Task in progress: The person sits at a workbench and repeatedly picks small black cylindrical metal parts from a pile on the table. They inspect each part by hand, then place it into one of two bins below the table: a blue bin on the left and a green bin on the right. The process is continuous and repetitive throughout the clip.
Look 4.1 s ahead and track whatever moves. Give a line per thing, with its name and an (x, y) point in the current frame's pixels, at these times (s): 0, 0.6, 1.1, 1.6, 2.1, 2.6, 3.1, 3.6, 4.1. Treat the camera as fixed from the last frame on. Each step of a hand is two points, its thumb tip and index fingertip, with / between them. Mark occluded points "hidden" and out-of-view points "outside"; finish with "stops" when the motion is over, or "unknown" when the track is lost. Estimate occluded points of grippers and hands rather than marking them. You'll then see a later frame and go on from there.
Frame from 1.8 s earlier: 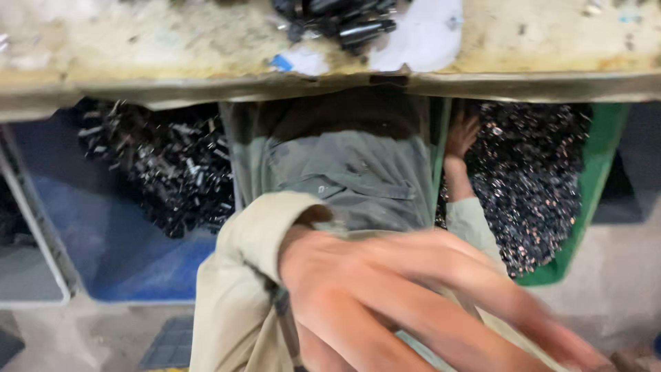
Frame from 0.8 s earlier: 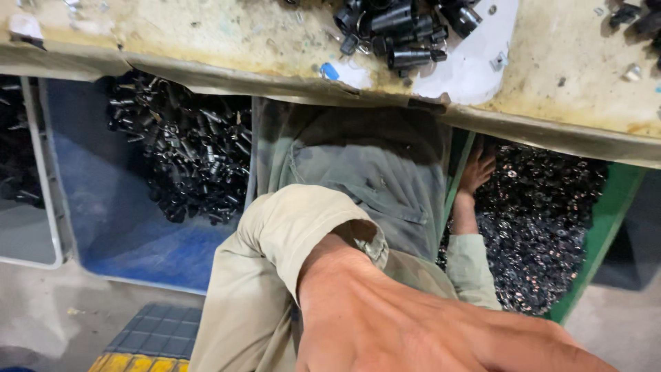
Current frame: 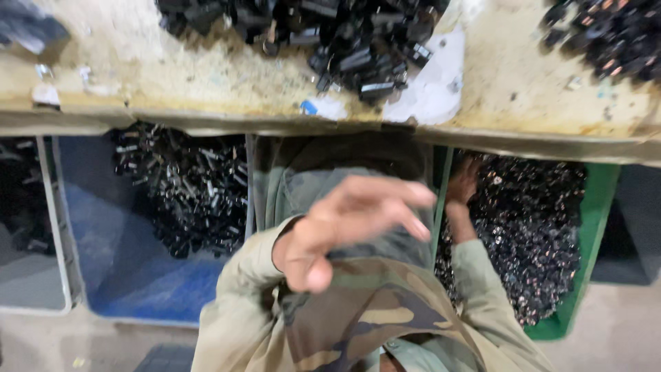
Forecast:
black cylindrical lock barrel: hidden hidden hidden (363, 81) (355, 71) (350, 177) (350, 188) (351, 202) hidden
handful of small black contact discs: hidden hidden hidden (472, 201) (486, 194) (380, 206) (380, 184) (385, 198) (380, 211)
left hand: (317, 275)/(407, 215) outside (286, 55)/(257, 17) (368, 113)/(377, 74) (365, 84)/(354, 50) (348, 189)/(362, 152) (347, 199)/(350, 159) (351, 209)/(354, 178) (361, 128)/(356, 103)
right hand: (456, 147)/(475, 128) (465, 140)/(440, 151) (487, 143)/(484, 132) (491, 175)/(483, 156) (520, 166)/(501, 163) (394, 181)/(375, 182) (356, 184)/(363, 180) (361, 198)/(361, 197) (382, 192)/(364, 187)

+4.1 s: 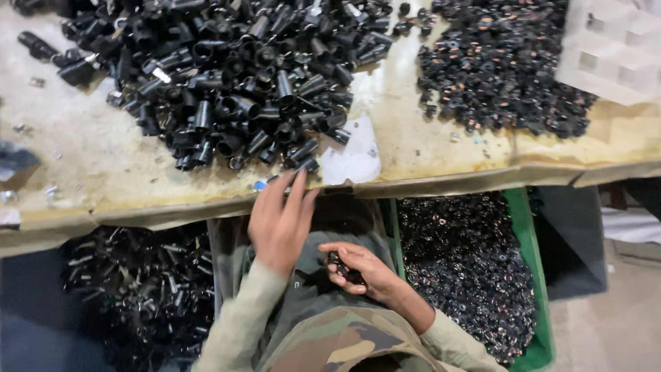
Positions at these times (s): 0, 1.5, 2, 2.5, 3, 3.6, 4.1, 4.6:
black cylindrical lock barrel: hidden hidden (203, 159) (296, 237) (308, 261) (322, 263) hidden hidden
handful of small black contact discs: (346, 271) (362, 274) (371, 266) (348, 268) (338, 251) (351, 252) (355, 257) (362, 259)
left hand: (310, 197)/(301, 177) (219, 251)/(208, 245) (216, 163)/(194, 152) (313, 254)/(308, 223) (309, 273)/(305, 235) (324, 280)/(319, 242) (211, 229)/(190, 221) (194, 133)/(156, 125)
right hand: (343, 252)/(326, 251) (344, 247)/(334, 256) (361, 258)/(353, 247) (348, 262)/(341, 261) (316, 268)/(315, 259) (335, 261)/(335, 255) (349, 233)/(333, 243) (358, 247)/(342, 247)

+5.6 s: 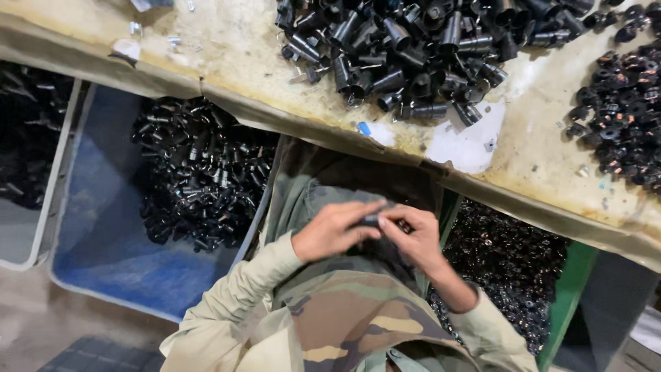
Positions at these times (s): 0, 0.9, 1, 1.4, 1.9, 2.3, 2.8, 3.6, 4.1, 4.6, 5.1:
black cylindrical lock barrel: hidden (297, 54) (299, 61) (369, 232) (373, 224) hidden hidden hidden hidden hidden hidden
black cylindrical lock barrel: hidden hidden hidden (360, 87) (360, 87) (360, 87) (356, 86) (378, 216) (371, 225) (373, 230) hidden
handful of small black contact discs: (403, 225) (404, 243) (396, 244) (406, 243) (407, 229) (410, 232) (401, 257) (409, 224) (401, 231) (400, 232) (388, 230)
left hand: (374, 230)/(379, 197) (303, 70)/(291, 35) (323, 75)/(296, 37) (379, 256)/(391, 218) (374, 238)/(385, 200) (280, 165)/(269, 152) (365, 99)/(362, 67) (374, 232)/(389, 193) (364, 239)/(383, 205) (372, 244)/(386, 212) (297, 136)/(303, 109)
right hand: (380, 216)/(377, 211) (409, 225)/(392, 222) (404, 228)/(390, 221) (398, 229)/(398, 223) (385, 229)/(386, 222) (410, 220)/(408, 202) (400, 233)/(386, 226) (391, 219)/(397, 212) (386, 228)/(386, 223) (375, 232)/(377, 228) (378, 235)/(372, 224)

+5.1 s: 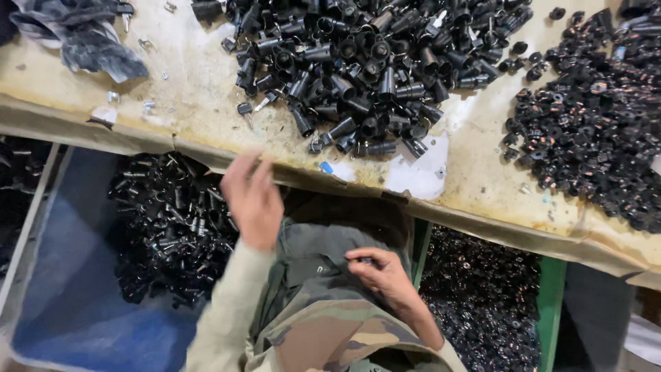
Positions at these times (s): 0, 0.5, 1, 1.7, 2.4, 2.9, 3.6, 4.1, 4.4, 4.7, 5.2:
black cylindrical lock barrel: (303, 120) (266, 126) (344, 244) (200, 192) hidden hidden hidden hidden hidden hidden hidden
black cylindrical lock barrel: (343, 128) (343, 128) (343, 128) (343, 128) (344, 130) (340, 218) (354, 253) hidden hidden hidden hidden
black cylindrical lock barrel: hidden hidden hidden hidden hidden hidden hidden hidden hidden (280, 58) (348, 102)
handful of small black contact discs: (367, 262) (370, 265) (373, 248) (383, 278) (376, 264) (364, 269) (376, 257) hidden hidden hidden hidden
left hand: (268, 179)/(271, 154) (275, 134)/(264, 111) (347, 259)/(357, 218) (243, 212)/(242, 209) (350, 146)/(346, 118) (344, 237)/(344, 201) (352, 269)/(364, 232) (246, 208)/(228, 195) (249, 63)/(214, 26) (306, 46)/(290, 32) (371, 137)/(380, 119)
right hand: (357, 269)/(351, 258) (371, 270)/(368, 255) (355, 253)/(354, 247) (378, 281)/(367, 270) (377, 264)/(370, 252) (360, 276)/(365, 267) (366, 257)/(367, 256) (430, 240)/(442, 232) (411, 241)/(436, 221) (414, 247)/(429, 234) (475, 233)/(477, 228)

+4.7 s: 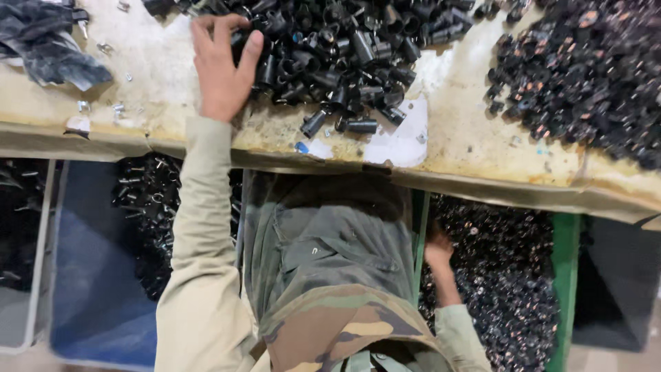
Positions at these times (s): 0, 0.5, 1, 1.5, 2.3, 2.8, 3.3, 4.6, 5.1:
black cylindrical lock barrel: (241, 41) (318, 77) (389, 109) (357, 215) (339, 248) hidden hidden hidden hidden
black cylindrical lock barrel: hidden hidden hidden (314, 125) (314, 125) (314, 125) (328, 191) hidden hidden
black cylindrical lock barrel: hidden hidden (236, 97) (236, 97) (236, 97) (236, 97) (236, 97) (235, 96) (324, 187)
handful of small black contact discs: hidden (462, 227) (477, 237) (384, 231) (369, 244) (359, 249) (387, 247) (381, 240) (381, 240)
left hand: (264, 24)/(247, 12) (343, 110)/(347, 89) (392, 116)/(398, 97) (361, 230)/(375, 192) (337, 253)/(340, 223) (312, 164)/(292, 139) (333, 204)/(335, 176) (248, 111)/(224, 94) (340, 195)/(333, 168)
right hand: (417, 218)/(432, 204) (477, 196)/(479, 191) (496, 229)/(494, 219) (384, 228)/(382, 222) (350, 242)/(351, 243) (363, 244)/(355, 236) (390, 248)/(385, 239) (396, 231)/(374, 226) (377, 241)/(379, 234)

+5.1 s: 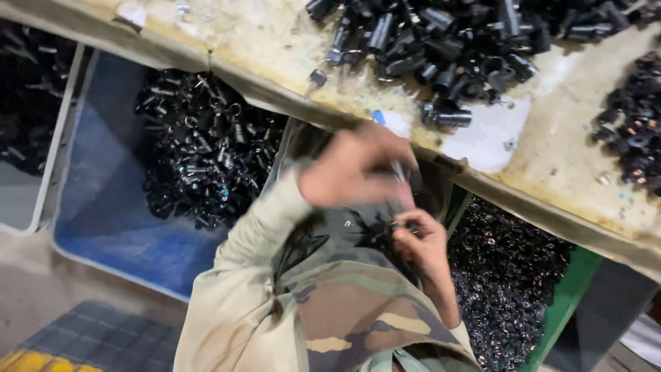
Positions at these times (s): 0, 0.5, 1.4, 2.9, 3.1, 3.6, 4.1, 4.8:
black cylindrical lock barrel: (395, 170) (385, 219) hidden hidden hidden hidden hidden hidden
black cylindrical lock barrel: hidden hidden hidden (325, 30) (325, 30) (335, 58) (384, 203) (376, 227)
handful of small black contact discs: (405, 227) (419, 228) (413, 232) (413, 251) (405, 239) (399, 232) (411, 209) (396, 238)
left hand: (402, 181)/(406, 151) (381, 232)/(394, 191) (327, 16)/outside (297, 159)/(289, 146) (349, 107)/(334, 83) (365, 82)/(355, 54) (379, 224)/(397, 185) (365, 237)/(389, 211)
right hand: (401, 227)/(404, 220) (400, 221)/(403, 213) (430, 234)/(413, 217) (421, 225)/(397, 224) (426, 223)/(390, 232) (403, 237)/(397, 225) (397, 210)/(403, 204) (384, 230)/(383, 234)

